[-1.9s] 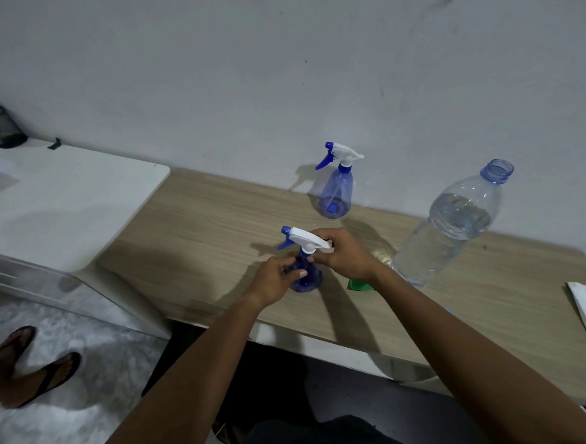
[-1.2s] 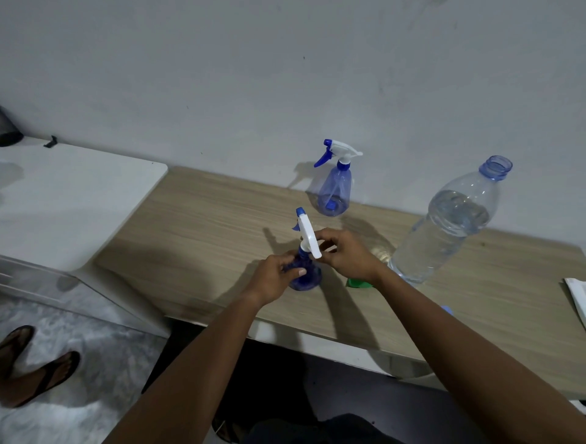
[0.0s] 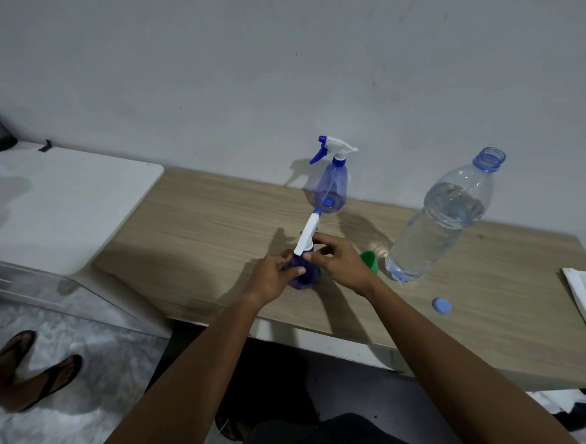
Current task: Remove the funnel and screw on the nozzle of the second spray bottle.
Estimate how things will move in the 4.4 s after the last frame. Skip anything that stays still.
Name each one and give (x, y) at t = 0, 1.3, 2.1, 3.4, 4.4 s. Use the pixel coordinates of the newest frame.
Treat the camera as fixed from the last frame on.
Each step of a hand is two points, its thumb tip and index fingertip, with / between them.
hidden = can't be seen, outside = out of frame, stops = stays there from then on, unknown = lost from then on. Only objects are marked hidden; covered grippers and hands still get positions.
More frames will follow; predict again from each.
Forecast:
round blue spray bottle: (304, 273) (319, 325) (291, 301) (320, 259) (360, 207)
white spray nozzle with light blue trigger: (308, 234) (323, 261) (297, 241) (327, 203) (369, 177)
left hand: (306, 270)/(306, 261) (312, 313)/(318, 310) (293, 290)/(297, 290) (308, 265)/(314, 243) (347, 220)/(355, 204)
right hand: (307, 254)/(301, 243) (312, 278)/(314, 261) (287, 257)/(292, 256) (322, 226)/(327, 219) (369, 206)/(369, 199)

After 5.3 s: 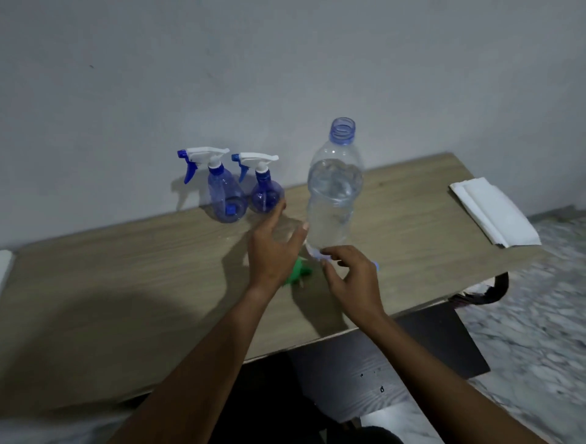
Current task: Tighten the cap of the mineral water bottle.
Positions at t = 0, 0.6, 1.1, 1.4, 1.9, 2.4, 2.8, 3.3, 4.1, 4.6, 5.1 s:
large clear water bottle: (332, 195) (331, 197) (336, 204) stops
blue bottle cap: (376, 265) (368, 265) (367, 123) (339, 124) (341, 127) (342, 127) (336, 132) stops
left hand: (306, 224)/(282, 200) (356, 209)/(327, 193) (352, 190)/(305, 144) (348, 178)/(322, 139) (351, 177)/(325, 142) (343, 178)/(327, 147) (340, 179)/(324, 148) (345, 180)/(323, 148) (344, 178)/(324, 148) (339, 179)/(325, 149) (339, 202)/(309, 166)
right hand: (328, 264)/(321, 251) (368, 269)/(366, 261) (370, 134)/(366, 112) (344, 129)/(336, 112) (344, 135)/(328, 119) (334, 138)/(329, 121) (348, 134)/(328, 128) (352, 136)/(323, 130) (346, 134)/(327, 128) (348, 142)/(324, 135) (341, 156)/(324, 128)

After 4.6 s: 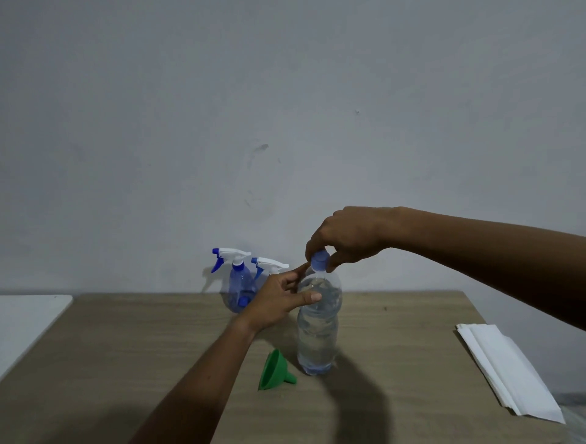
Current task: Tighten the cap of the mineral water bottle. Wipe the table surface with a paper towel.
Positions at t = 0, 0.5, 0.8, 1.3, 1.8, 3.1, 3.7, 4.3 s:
large clear water bottle: (319, 318) (318, 317) (318, 311) (325, 305) (349, 260) (344, 255) stops
blue bottle cap: (320, 260) (321, 259) (322, 256) (331, 252) (356, 214) (350, 208) stops
green funnel: (276, 372) (276, 372) (282, 366) (283, 355) (314, 308) (309, 303) stops
left hand: (318, 295)/(315, 269) (316, 314)/(303, 278) (292, 384)/(292, 346) (283, 370)/(274, 349) (321, 313)/(308, 303) (350, 341)/(335, 321) (527, 392)/(506, 368) (524, 405)/(494, 371)
right hand: (323, 268)/(308, 259) (317, 277)/(311, 254) (301, 343)/(317, 303) (307, 338)/(325, 303) (332, 284)/(352, 259) (384, 341)/(403, 324) (562, 397)/(560, 393) (538, 377)/(537, 373)

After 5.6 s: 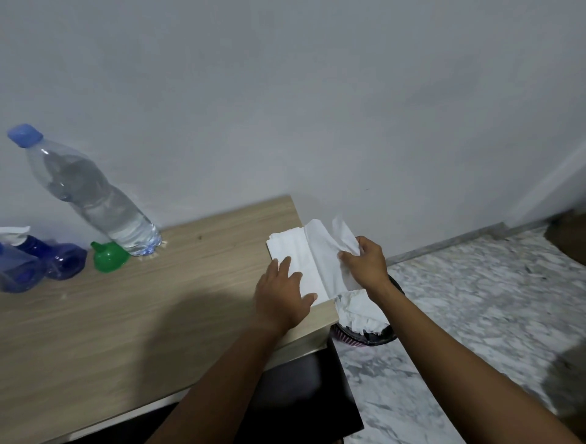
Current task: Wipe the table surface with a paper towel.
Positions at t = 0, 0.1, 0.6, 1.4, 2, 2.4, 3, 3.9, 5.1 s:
white paper towel sheet: (331, 252) (336, 252) (340, 248) (128, 325) outside outside outside (2, 329) (45, 318)
left hand: (313, 298)/(297, 283) (313, 294)/(299, 273) (308, 305)/(301, 284) (83, 364)/(77, 337) outside outside outside outside outside
right hand: (344, 254)/(345, 254) (351, 258)/(347, 256) (347, 243)/(351, 243) (118, 318)/(118, 327) outside outside outside outside (23, 346)/(44, 318)

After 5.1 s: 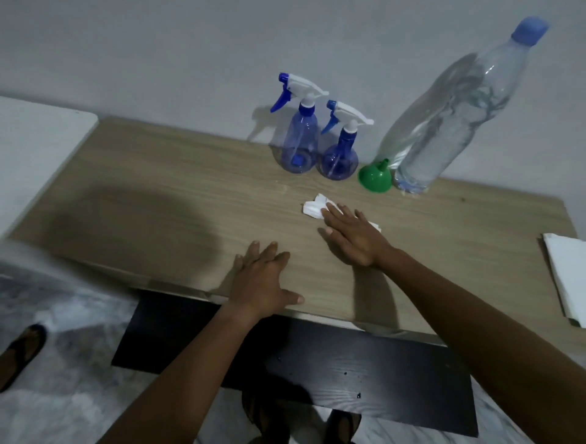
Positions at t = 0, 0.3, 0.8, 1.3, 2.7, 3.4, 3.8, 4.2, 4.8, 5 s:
white paper towel sheet: (325, 210) (330, 251) (335, 300) (350, 186) (397, 205) (326, 283) (288, 184) (269, 196) (311, 311) (341, 322)
left hand: (303, 298)/(287, 248) (307, 309)/(289, 253) (307, 309)/(289, 252) (332, 283)/(316, 228) (376, 292)/(362, 235) (308, 325)/(290, 270) (284, 302)/(259, 254) (283, 299)/(260, 251) (289, 326)/(274, 264) (304, 330)/(304, 270)
right hand: (328, 229)/(325, 210) (331, 281)/(325, 254) (363, 331)/(343, 319) (369, 194)/(358, 188) (400, 229)/(395, 223) (345, 304)/(334, 297) (307, 198)/(297, 196) (275, 214)/(274, 197) (326, 330)/(312, 305) (371, 333)/(343, 317)

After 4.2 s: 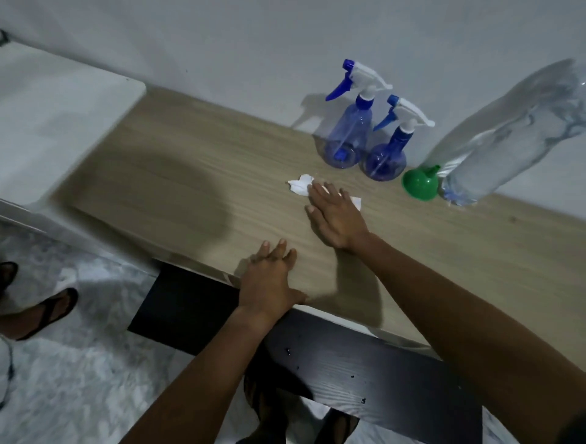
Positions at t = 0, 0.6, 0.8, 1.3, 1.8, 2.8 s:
white paper towel sheet: (309, 188) (338, 312) (367, 329) (431, 257) (434, 343) outside
left hand: (313, 297)/(294, 244) (316, 324)/(307, 259) (331, 331)/(337, 269) (396, 333)/(397, 283) (411, 341)/(409, 290) outside
right hand: (313, 207)/(313, 190) (353, 335)/(341, 307) (399, 345)/(371, 325) (434, 291)/(437, 271) (472, 351)/(453, 338) outside

